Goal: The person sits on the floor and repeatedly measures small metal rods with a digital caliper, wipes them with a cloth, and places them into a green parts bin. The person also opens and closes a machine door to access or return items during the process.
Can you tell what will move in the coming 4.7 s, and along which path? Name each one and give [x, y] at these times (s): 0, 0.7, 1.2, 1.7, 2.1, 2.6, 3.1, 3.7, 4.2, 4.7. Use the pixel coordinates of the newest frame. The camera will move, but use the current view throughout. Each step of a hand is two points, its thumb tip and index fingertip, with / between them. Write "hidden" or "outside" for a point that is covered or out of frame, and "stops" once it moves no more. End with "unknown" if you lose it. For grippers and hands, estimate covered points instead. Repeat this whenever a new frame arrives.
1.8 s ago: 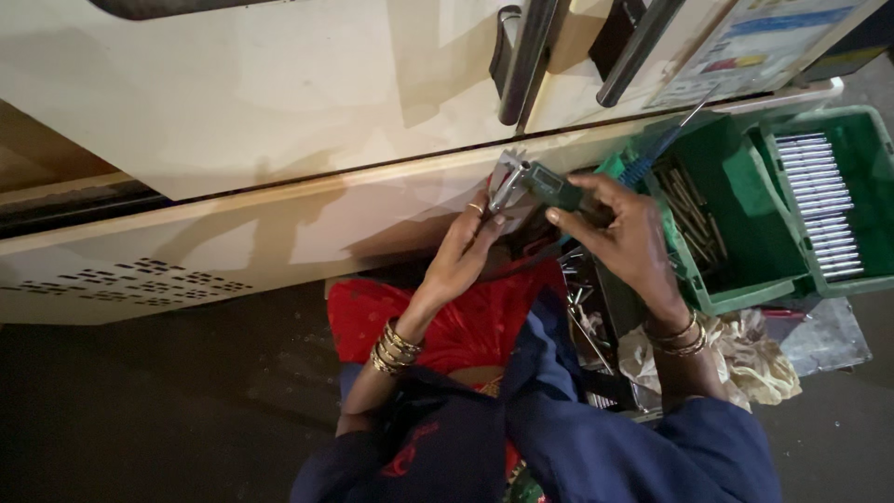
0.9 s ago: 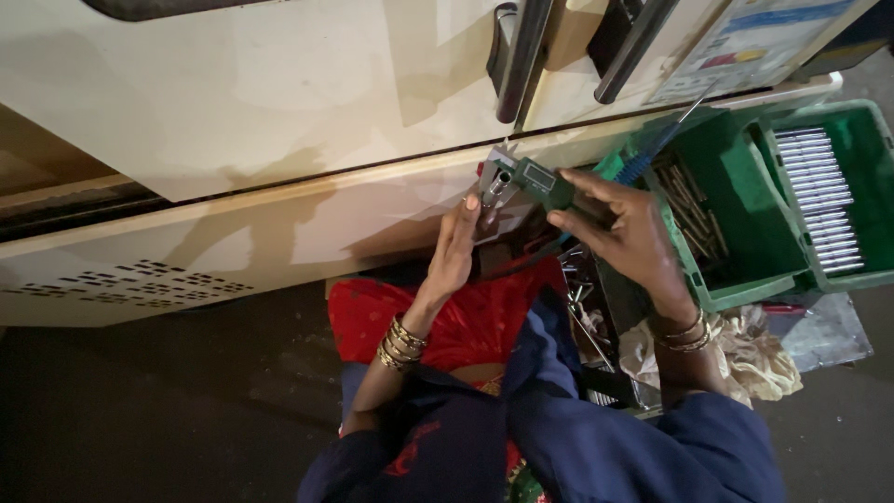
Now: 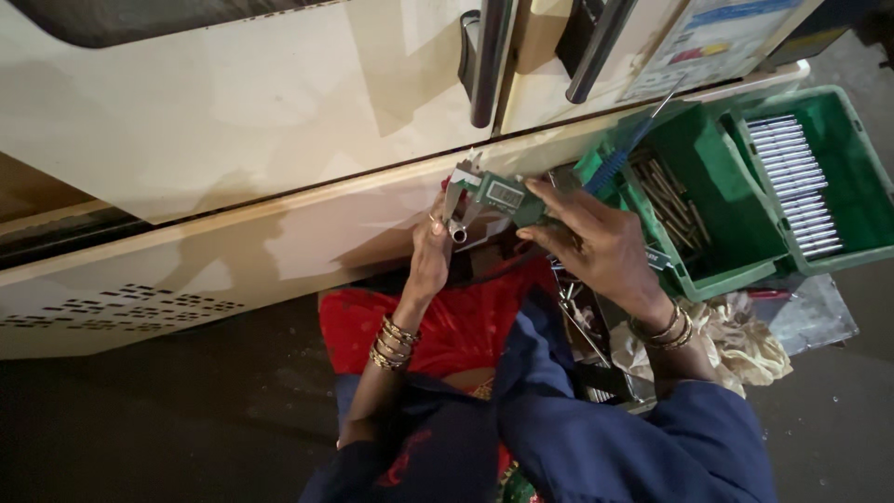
green digital caliper: [514, 200] [558, 201] [803, 137] [831, 135] [817, 128] stops
shiny steel rod: [458, 231] [491, 217] [552, 232] [571, 223] [617, 217] [808, 218] hidden hidden hidden hidden
cream sliding machine door with window: [258, 98] [258, 98] [258, 98] [258, 98] [258, 98] [258, 98] [364, 46] [315, 44] [254, 77] [268, 100]
left hand: [437, 223]/[462, 187] [480, 223]/[501, 210] [539, 242]/[537, 255] [559, 237]/[559, 244] [594, 239]/[590, 210] [486, 112]/[434, 86] outside outside [368, 1]/[370, 6] [314, 20]/[300, 21]
right hand: [523, 237]/[531, 180] [547, 229]/[570, 184] [784, 147]/[813, 142] [781, 135]/[812, 105] [617, 235]/[607, 221] [818, 195]/[834, 212] [757, 184]/[805, 192] [778, 182]/[803, 193] [775, 180]/[787, 195] [739, 169]/[743, 171]

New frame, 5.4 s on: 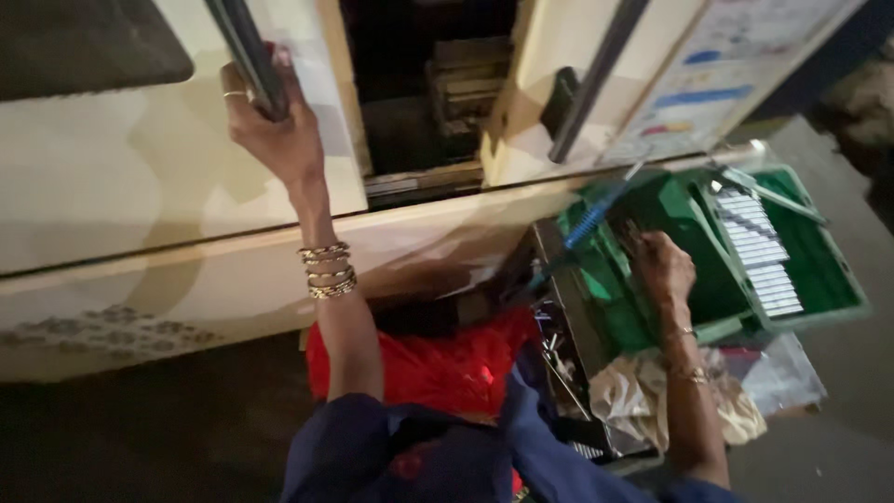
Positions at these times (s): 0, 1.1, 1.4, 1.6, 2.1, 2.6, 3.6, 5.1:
cream sliding machine door with window: [161, 133] [28, 180] [17, 181] [4, 185] outside outside outside [90, 159]
dull metal rod blank: [636, 238] [496, 209] [477, 201] [435, 159] outside outside hidden hidden
left hand: [275, 54]/[266, 53] [99, 92]/[109, 120] [83, 92]/[102, 115] [71, 95]/[87, 125] [69, 90]/[70, 99] [64, 94]/[70, 108] [64, 94]/[69, 113] [65, 109]/[71, 112]
right hand: [639, 245]/[645, 239] [474, 196]/[478, 186] [451, 189]/[453, 179] [411, 156]/[412, 141] outside outside outside [401, 136]/[408, 115]

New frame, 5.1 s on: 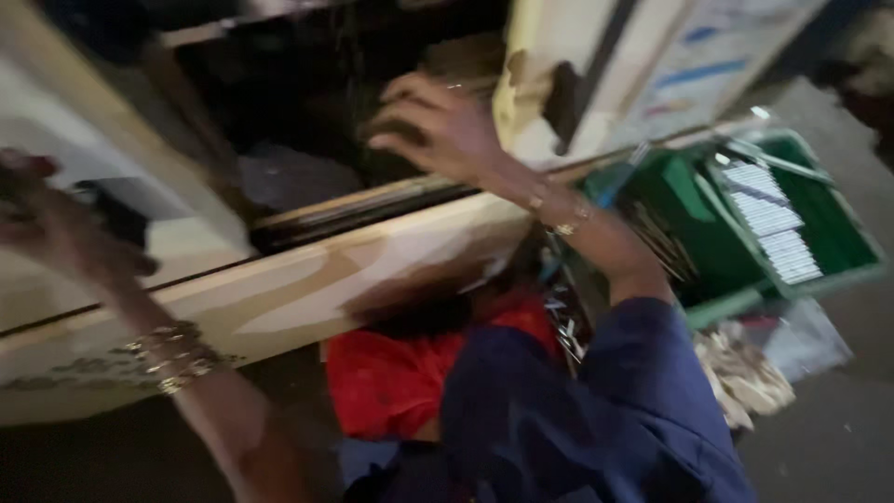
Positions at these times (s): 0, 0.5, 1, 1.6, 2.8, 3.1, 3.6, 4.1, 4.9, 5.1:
cream sliding machine door with window: [77, 196] [173, 198] [312, 201] [794, 110] [338, 129] [357, 140] [453, 172] [541, 197] stops
steel rod: hidden hidden hidden hidden hidden hidden hidden hidden [793, 315] [696, 300]

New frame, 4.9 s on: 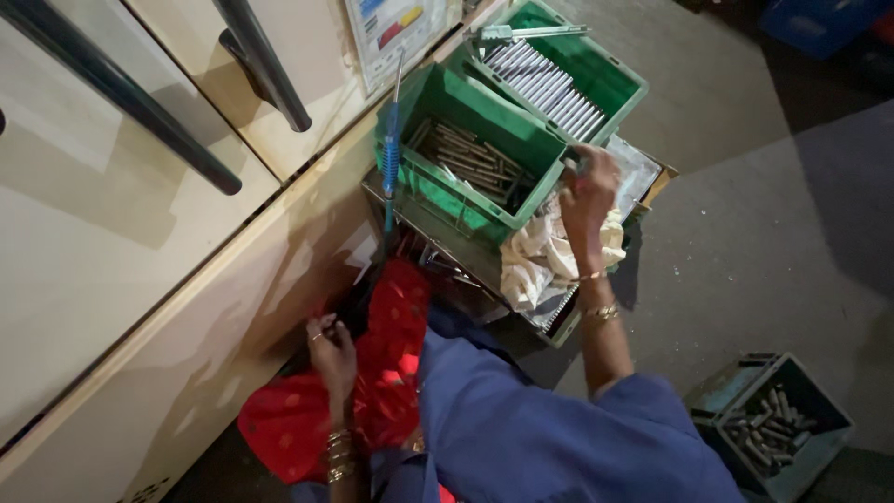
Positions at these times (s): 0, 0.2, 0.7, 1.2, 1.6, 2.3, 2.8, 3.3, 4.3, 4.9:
steel rod: [576, 161] [516, 187] [507, 177] [498, 152] [414, 245] [409, 232] [423, 245] [408, 292] [405, 309] [349, 316]
cream floral cloth rag: [552, 256] [552, 256] [552, 256] [552, 256] [552, 256] [564, 243] [523, 224] [407, 281] [401, 291] [394, 349]
left hand: [339, 323]/[329, 317] [339, 329]/[330, 323] [339, 328]/[332, 324] [370, 295]/[365, 284] [419, 255]/[399, 231] [398, 265]/[414, 262] [423, 280]/[402, 261] [412, 311]/[379, 280] [397, 335]/[389, 307] [353, 309]/[353, 289]
right hand: [564, 171]/[571, 157] [513, 187]/[505, 177] [508, 182]/[502, 174] [503, 161]/[498, 147] [440, 242]/[426, 229] [539, 243]/[561, 222] [487, 250]/[503, 223] [434, 267]/[424, 256] [416, 263]/[398, 253] [385, 312]/[366, 299]

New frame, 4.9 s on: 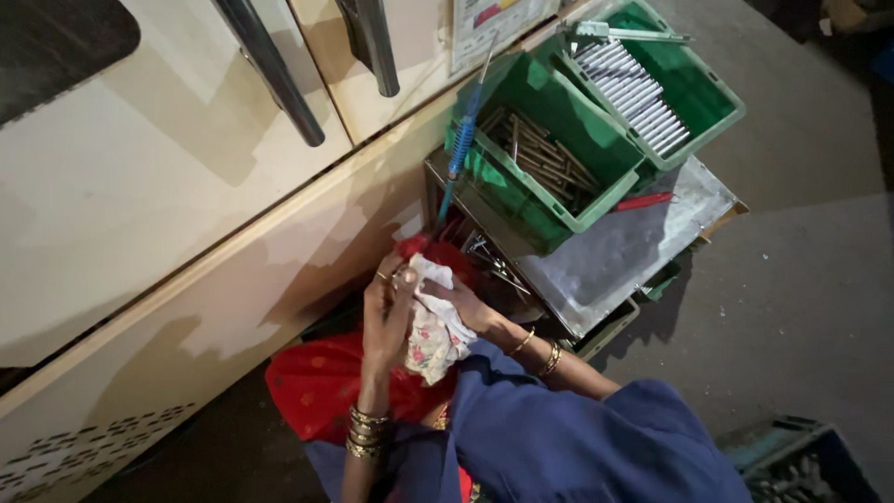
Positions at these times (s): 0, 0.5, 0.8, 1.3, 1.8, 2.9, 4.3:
cream sliding machine door with window: [140, 147] [140, 147] [140, 147] [140, 147] [140, 147] [140, 147] [86, 127]
steel rod: [401, 279] [367, 292] [348, 293] [360, 283] [280, 293] [445, 272] [527, 139]
cream floral cloth rag: [433, 321] [413, 335] [414, 341] [422, 327] [721, 233] [608, 262] [608, 262]
left hand: [407, 273]/[408, 254] [355, 275]/[374, 299] [332, 275]/[364, 299] [352, 276]/[351, 236] [232, 301]/[252, 280] [458, 297]/[466, 283] outside
right hand: [429, 284]/[412, 268] [400, 309]/[384, 300] [394, 316]/[390, 318] [399, 311]/[387, 309] [645, 222]/[674, 219] [448, 292]/[435, 249] [522, 134]/[531, 139]

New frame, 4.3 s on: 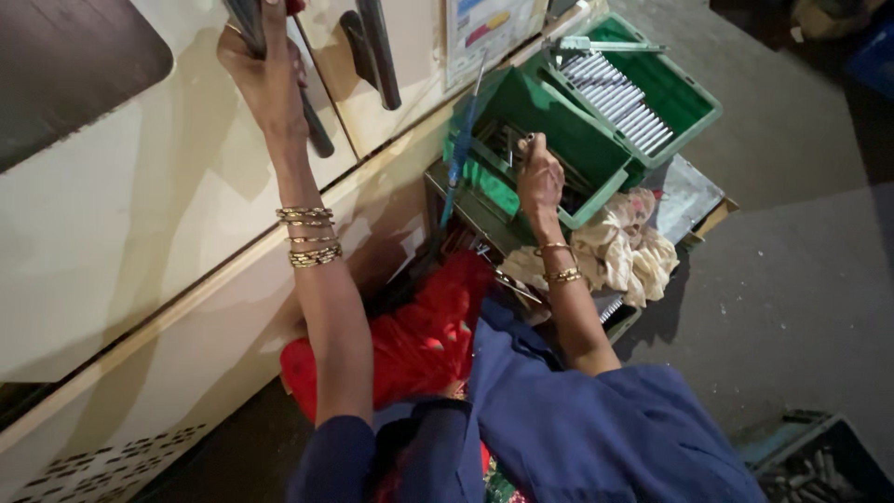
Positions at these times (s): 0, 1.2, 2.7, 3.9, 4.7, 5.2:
cream sliding machine door with window: [147, 161] [129, 169] [10, 276] outside outside outside
steel rod: [529, 148] [542, 158] [333, 216] [50, 22] outside [32, 8]
left hand: [274, 3]/[288, 26] [255, 12]/[268, 33] outside outside outside outside
right hand: [524, 143]/[533, 147] [539, 145]/[546, 152] [333, 227]/[332, 221] outside outside/[40, 3] outside/[24, 22]

